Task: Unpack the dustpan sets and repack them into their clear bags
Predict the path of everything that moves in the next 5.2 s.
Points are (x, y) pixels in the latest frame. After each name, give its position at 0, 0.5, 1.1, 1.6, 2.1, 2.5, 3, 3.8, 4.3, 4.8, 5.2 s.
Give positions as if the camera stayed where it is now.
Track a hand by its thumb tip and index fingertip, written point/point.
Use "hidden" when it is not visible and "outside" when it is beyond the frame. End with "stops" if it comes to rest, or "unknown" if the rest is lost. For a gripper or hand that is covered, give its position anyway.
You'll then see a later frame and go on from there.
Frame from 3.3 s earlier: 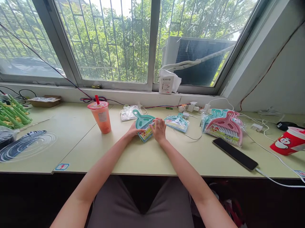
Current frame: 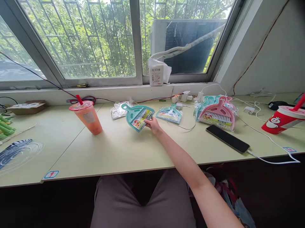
teal dustpan and brush set: (139, 117) (139, 117) (141, 115) (143, 116) (143, 116) (144, 116) (135, 123) (136, 121) (140, 115) (139, 113) (141, 110)
clear plastic bag: (120, 110) (120, 110) (120, 110) (120, 110) (120, 110) (120, 112) (116, 112) (120, 107) (125, 105) (132, 101) (138, 104)

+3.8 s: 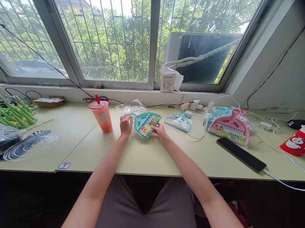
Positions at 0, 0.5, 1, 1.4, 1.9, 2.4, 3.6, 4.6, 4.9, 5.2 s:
teal dustpan and brush set: (146, 124) (150, 118) (149, 117) (151, 114) (151, 114) (151, 115) (152, 117) (144, 116) (140, 116) (143, 117)
colorful label card: (150, 126) (153, 122) (152, 122) (154, 120) (154, 121) (154, 121) (155, 122) (148, 120) (144, 117) (145, 119)
clear plastic bag: (132, 109) (137, 108) (144, 105) (150, 108) (150, 110) (151, 111) (152, 118) (145, 118) (141, 117) (142, 118)
left hand: (131, 119)/(133, 118) (138, 118)/(134, 111) (139, 117)/(143, 118) (145, 122)/(150, 123) (146, 123)/(147, 122) (150, 127)/(150, 123) (153, 131)/(152, 126) (144, 126)/(143, 122) (138, 124)/(138, 121) (138, 127)/(138, 123)
right hand: (151, 127)/(152, 124) (153, 124)/(156, 121) (151, 123)/(155, 121) (154, 122)/(157, 120) (153, 123)/(156, 121) (155, 122)/(157, 120) (155, 123)/(157, 121) (162, 118)/(157, 120) (162, 122)/(158, 115) (157, 121)/(157, 121)

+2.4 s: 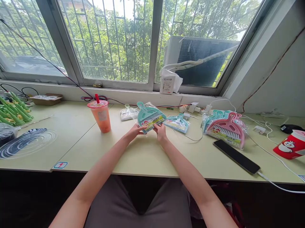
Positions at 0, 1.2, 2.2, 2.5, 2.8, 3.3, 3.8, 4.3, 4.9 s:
teal dustpan and brush set: (150, 116) (151, 118) (143, 117) (139, 116) (142, 118) (143, 121) (142, 121) (144, 122) (145, 120)
colorful label card: (152, 122) (153, 123) (147, 120) (142, 118) (144, 120) (145, 124) (144, 126) stops
clear plastic bag: (151, 112) (151, 118) (144, 119) (140, 117) (142, 118) (143, 121) (142, 121) (144, 122) (145, 121)
left hand: (148, 127)/(149, 124) (151, 132)/(151, 127) (142, 127)/(142, 122) (136, 124)/(137, 121) (137, 127)/(137, 123) (138, 129)/(136, 128) (137, 132)/(137, 128) (138, 131)/(139, 126) (140, 124)/(138, 123)
right hand: (153, 123)/(156, 121) (153, 124)/(156, 122) (161, 119)/(155, 121) (160, 123)/(156, 116) (155, 122)/(156, 122) (154, 121)/(156, 123) (155, 122)/(156, 123) (154, 127)/(154, 123) (154, 126)/(156, 122)

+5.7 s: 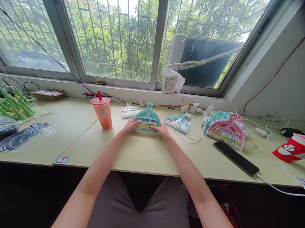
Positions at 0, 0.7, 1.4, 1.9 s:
teal dustpan and brush set: (147, 120) (149, 118) (176, 117) (177, 117)
colorful label card: (146, 127) (148, 126) (174, 122) (175, 122)
clear plastic bag: (147, 120) (149, 119) (176, 117) (177, 117)
right hand: (149, 127)/(153, 124) (154, 127)/(156, 122) (178, 124)/(183, 123) (181, 125)/(187, 122)

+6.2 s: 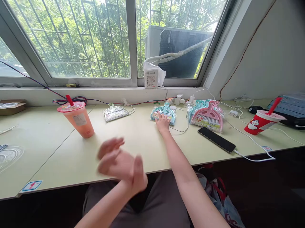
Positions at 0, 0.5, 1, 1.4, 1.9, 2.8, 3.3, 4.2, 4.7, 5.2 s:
green dustpan and brush set: (115, 113) (115, 113) (115, 113) (115, 113) (115, 113) (115, 113) (114, 117) (125, 111) (133, 115) (127, 110)
clear plastic bag: (115, 113) (115, 113) (115, 113) (115, 113) (115, 113) (115, 113) (114, 117) (124, 111) (132, 114) (126, 108)
colorful label card: hidden hidden hidden hidden hidden hidden hidden (127, 117) (133, 122) (130, 115)
left hand: (143, 132)/(138, 122) (158, 121)/(159, 116) (157, 119)/(157, 117) (156, 119)/(157, 116) (155, 121)/(157, 116) (121, 120)/(120, 115) (111, 120)/(108, 117) (120, 120)/(119, 116) (125, 120)/(124, 115) (120, 117)/(120, 111)
right hand: (157, 118)/(159, 112) (161, 119)/(162, 113) (166, 120)/(166, 115) (170, 120)/(169, 116) (169, 121)/(168, 117) (163, 116)/(161, 110) (141, 127)/(137, 129) (141, 126)/(135, 118) (136, 128)/(135, 125) (141, 122)/(140, 120)

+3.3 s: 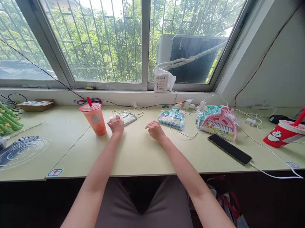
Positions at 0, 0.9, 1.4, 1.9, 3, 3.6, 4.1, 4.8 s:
green dustpan and brush set: (124, 118) (135, 113) (142, 117) (137, 112) (145, 118) (145, 124) (145, 128) (153, 115)
clear plastic bag: (124, 118) (135, 113) (141, 117) (137, 110) (144, 116) (140, 122) (130, 130) (124, 114)
colorful label card: hidden (137, 119) (142, 124) (140, 117) (148, 122) (150, 126) (150, 127) (157, 116)
left hand: (122, 121)/(119, 118) (130, 122)/(129, 117) (135, 121)/(134, 117) (130, 119)/(131, 113) (129, 115)/(134, 116) (125, 114)/(126, 113) (129, 117)/(128, 120) (118, 119)/(121, 119)
right hand: (150, 129)/(145, 131) (149, 128)/(144, 120) (144, 130)/(144, 127) (150, 124)/(148, 122) (151, 121)/(155, 121) (153, 122)/(155, 120) (154, 124)/(154, 121) (161, 118)/(164, 117)

